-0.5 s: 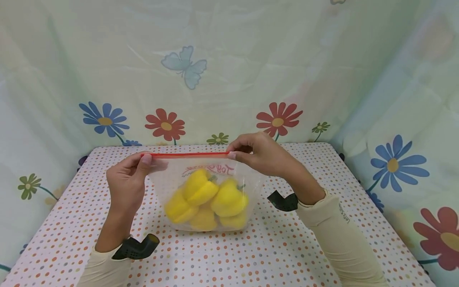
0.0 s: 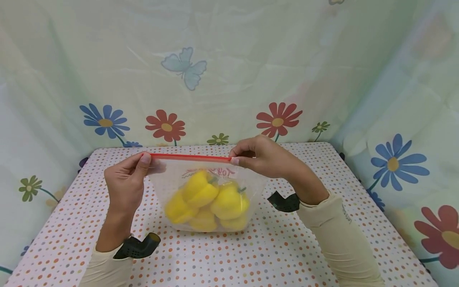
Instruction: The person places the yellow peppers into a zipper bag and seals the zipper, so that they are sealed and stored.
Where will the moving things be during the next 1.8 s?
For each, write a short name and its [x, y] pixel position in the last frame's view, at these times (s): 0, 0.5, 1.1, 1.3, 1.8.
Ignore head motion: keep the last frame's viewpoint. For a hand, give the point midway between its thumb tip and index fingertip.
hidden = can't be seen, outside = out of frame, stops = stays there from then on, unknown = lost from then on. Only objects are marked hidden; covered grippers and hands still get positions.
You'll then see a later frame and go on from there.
clear zipper bag of yellow peppers: [206, 194] [189, 190] [202, 187] stops
left hand: [162, 156] [144, 151] [154, 153] [156, 154] [158, 151]
right hand: [242, 164] [258, 165] [273, 155] [273, 154] [271, 147]

